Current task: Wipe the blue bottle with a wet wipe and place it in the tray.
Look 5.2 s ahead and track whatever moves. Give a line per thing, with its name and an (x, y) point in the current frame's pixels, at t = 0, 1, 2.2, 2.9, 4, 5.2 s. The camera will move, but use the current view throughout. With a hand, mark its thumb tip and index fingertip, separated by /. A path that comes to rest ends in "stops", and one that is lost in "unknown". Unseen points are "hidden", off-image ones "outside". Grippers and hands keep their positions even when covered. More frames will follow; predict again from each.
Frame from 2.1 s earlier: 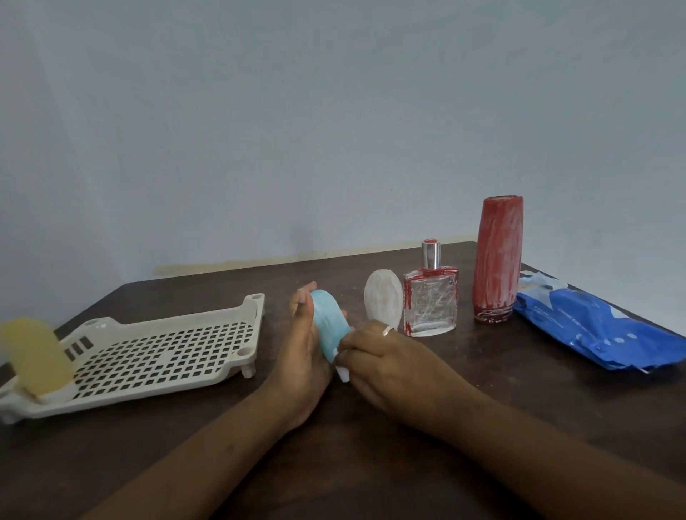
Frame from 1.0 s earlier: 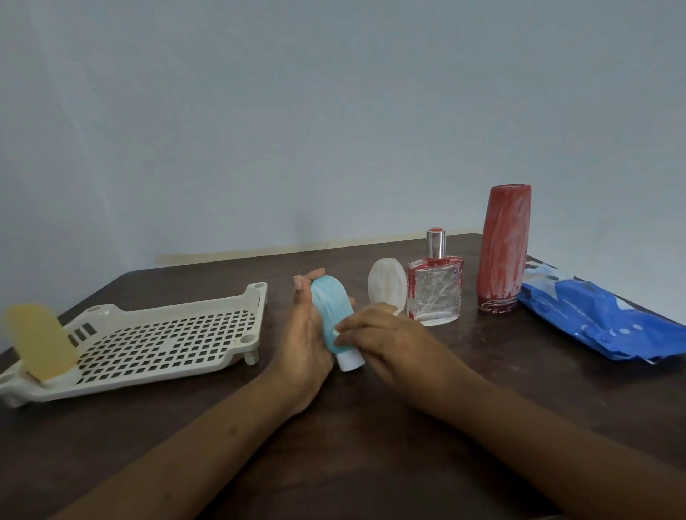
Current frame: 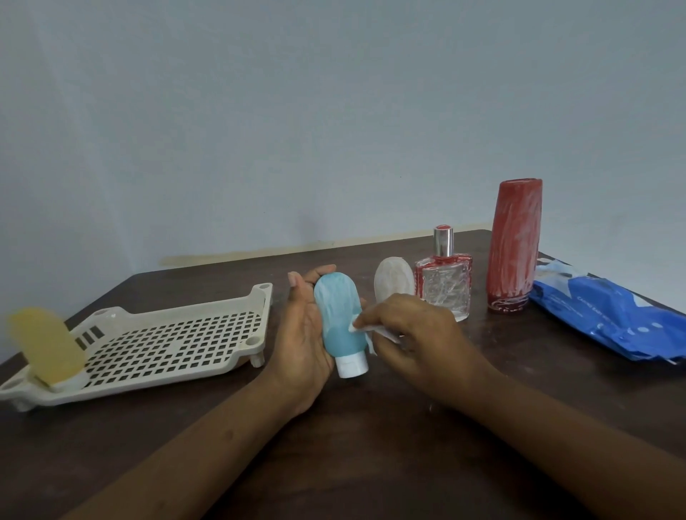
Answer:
blue squeeze bottle: (341, 322) (349, 325) (349, 324) (356, 330) (365, 333) (370, 333)
white wet wipe: (370, 331) (366, 339) (368, 332) (390, 306) (407, 309) (399, 310)
left hand: (295, 269)/(344, 273) (313, 280)/(352, 264) (309, 272)/(355, 269) (392, 332)/(375, 295) (379, 364)/(383, 295) (393, 362)/(383, 296)
right hand: (372, 335)/(354, 324) (368, 336)/(350, 336) (366, 338)/(358, 328) (382, 307)/(372, 302) (397, 306)/(383, 299) (388, 308)/(374, 298)

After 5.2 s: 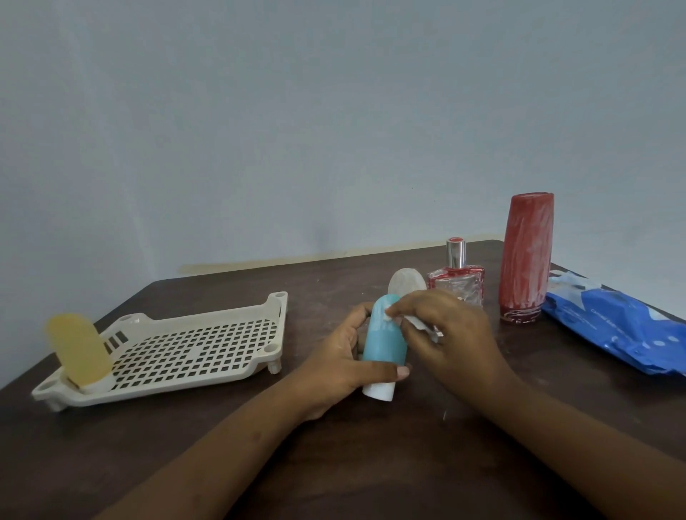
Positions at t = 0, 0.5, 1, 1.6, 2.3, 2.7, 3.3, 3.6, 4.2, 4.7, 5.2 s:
blue squeeze bottle: (385, 344) (385, 345) (380, 344) (381, 340) (384, 342) (388, 337) (351, 302) (350, 300) (349, 294) (360, 291) (360, 296)
white wet wipe: (414, 322) (423, 310) (398, 339) (407, 326) (404, 329) (424, 307) (385, 346) (393, 342) (399, 346) (393, 345) (395, 340)
left hand: (408, 373)/(398, 308) (407, 368)/(400, 326) (397, 366)/(392, 288) (406, 366)/(391, 286) (407, 373)/(392, 296) (411, 366)/(394, 288) (354, 299)/(330, 256) (363, 303)/(319, 251) (392, 322)/(311, 241) (399, 315)/(365, 262) (399, 325)/(375, 281)
right hand: (403, 320)/(389, 310) (410, 304)/(396, 293) (390, 339)/(378, 317) (395, 321)/(387, 306) (400, 327)/(380, 309) (418, 306)/(405, 297) (379, 336)/(372, 332) (381, 331)/(374, 325) (397, 304)/(373, 316) (401, 298)/(355, 310) (380, 333)/(362, 317)

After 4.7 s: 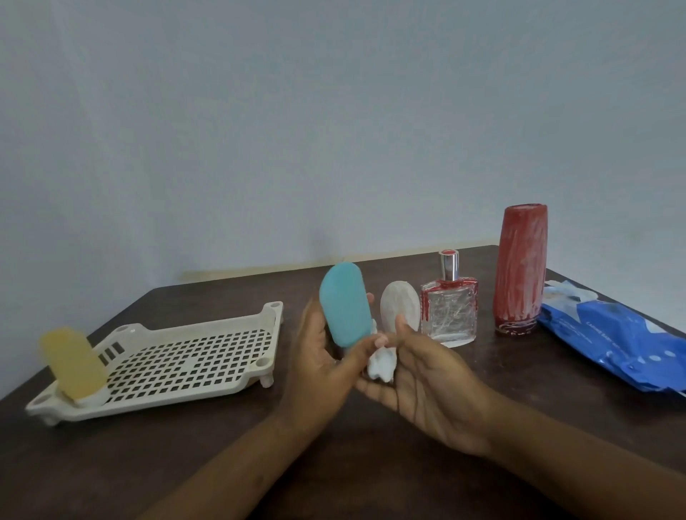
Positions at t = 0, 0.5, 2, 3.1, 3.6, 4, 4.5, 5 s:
blue squeeze bottle: (347, 308) (348, 311) (375, 348) (115, 347) (125, 353) (127, 357) (119, 353) (115, 355)
white wet wipe: (382, 361) (385, 355) (383, 315) (284, 386) (276, 386) (278, 388) stops
left hand: (386, 332)/(352, 277) (387, 342)/(363, 296) (395, 361)/(368, 294) (136, 350)/(97, 336) (147, 363)/(103, 321) (140, 368)/(116, 318) (123, 338)/(127, 312) (106, 325)/(121, 310)
right hand: (389, 314)/(344, 325) (369, 348)/(352, 331) (402, 323)/(385, 305) (301, 383)/(290, 383) (291, 384)/(278, 377) (292, 388)/(278, 381) (297, 388)/(283, 388) (299, 387)/(282, 387)

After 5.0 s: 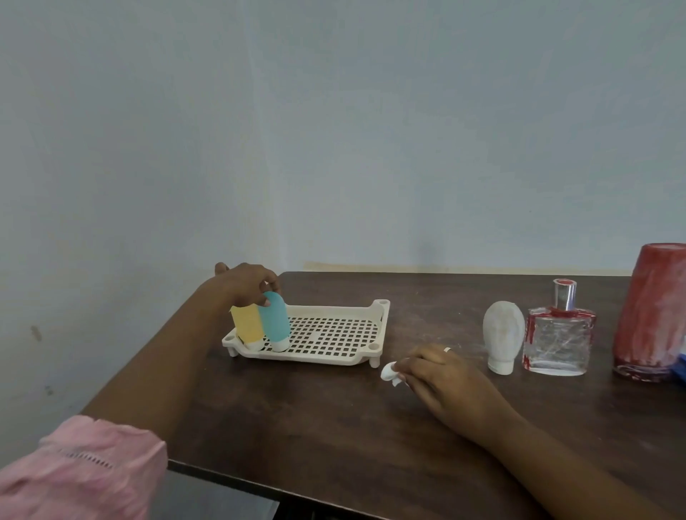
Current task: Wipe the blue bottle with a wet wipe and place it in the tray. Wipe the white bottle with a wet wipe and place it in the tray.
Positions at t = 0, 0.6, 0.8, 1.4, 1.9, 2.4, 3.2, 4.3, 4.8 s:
white squeeze bottle: (503, 336) (503, 336) (503, 336) (503, 336) (501, 336) (496, 348) stops
white wet wipe: (391, 373) (392, 373) (393, 373) (475, 376) (539, 384) (533, 381) (538, 380) (534, 372) (545, 377)
left hand: (268, 297)/(277, 288) (275, 298)/(279, 287) (274, 300)/(282, 287) (422, 310)/(429, 278) (520, 374)/(485, 304) (531, 396)/(492, 344) (519, 382)/(500, 352) (542, 386)/(513, 365) (529, 384)/(509, 356)
right hand: (405, 374)/(390, 371) (405, 375)/(392, 371) (404, 373)/(391, 370) (489, 376)/(470, 365) (530, 385)/(544, 381) (519, 380)/(514, 366) (525, 374)/(514, 362) (528, 367)/(513, 355) (518, 369)/(515, 359)

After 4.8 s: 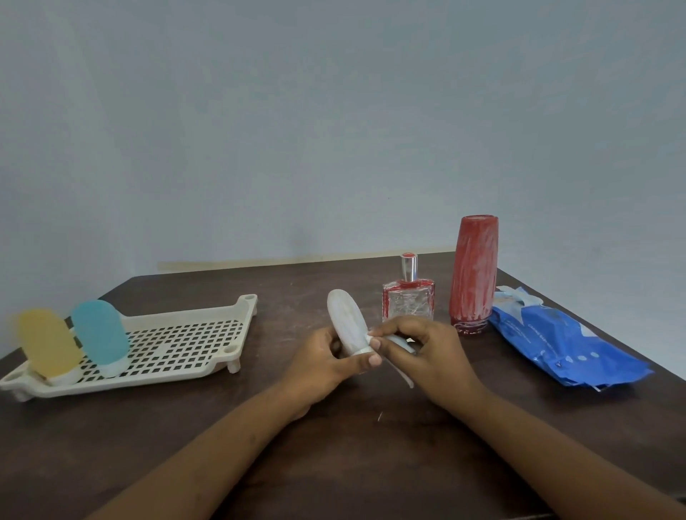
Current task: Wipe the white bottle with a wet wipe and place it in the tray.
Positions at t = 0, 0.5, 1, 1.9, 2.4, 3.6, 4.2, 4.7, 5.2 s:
white squeeze bottle: (349, 324) (350, 326) (349, 326) (354, 325) (352, 327) (363, 322) (365, 324) (357, 326) (360, 327)
white wet wipe: (396, 344) (395, 342) (394, 350) (380, 342) (396, 347) stops
left hand: (382, 354)/(366, 330) (372, 374)/(377, 339) (376, 369)/(375, 342) (381, 363)/(379, 340) (379, 368)/(379, 344) (369, 349)/(373, 327) (364, 347)/(374, 330) (370, 348)/(377, 327) (374, 349)/(381, 329)
right hand: (373, 341)/(370, 333) (382, 338)/(375, 331) (379, 346)/(366, 339) (385, 342)/(370, 336) (382, 345)/(371, 341) (376, 339)/(387, 312) (389, 335)/(399, 315) (381, 341)/(379, 337) (381, 340)/(379, 336)

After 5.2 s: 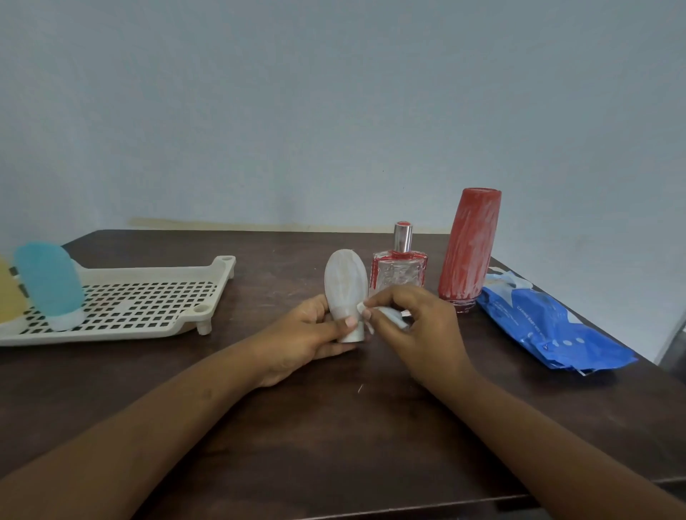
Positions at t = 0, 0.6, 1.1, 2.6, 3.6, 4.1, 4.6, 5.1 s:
white squeeze bottle: (346, 294) (350, 297) (352, 299) (347, 305) (346, 304) (348, 305) stops
left hand: (359, 318)/(367, 299) (361, 323)/(365, 305) (364, 325)/(367, 308) (372, 343)/(374, 314) (370, 341)/(372, 315) (375, 342)/(375, 322) (376, 343)/(374, 321) (381, 342)/(375, 321)
right hand: (367, 309)/(366, 305) (374, 303)/(374, 303) (376, 301)/(373, 297) (371, 300)/(384, 290) (363, 312)/(358, 299) (368, 309)/(362, 301) (365, 318)/(360, 309) (370, 309)/(361, 302)

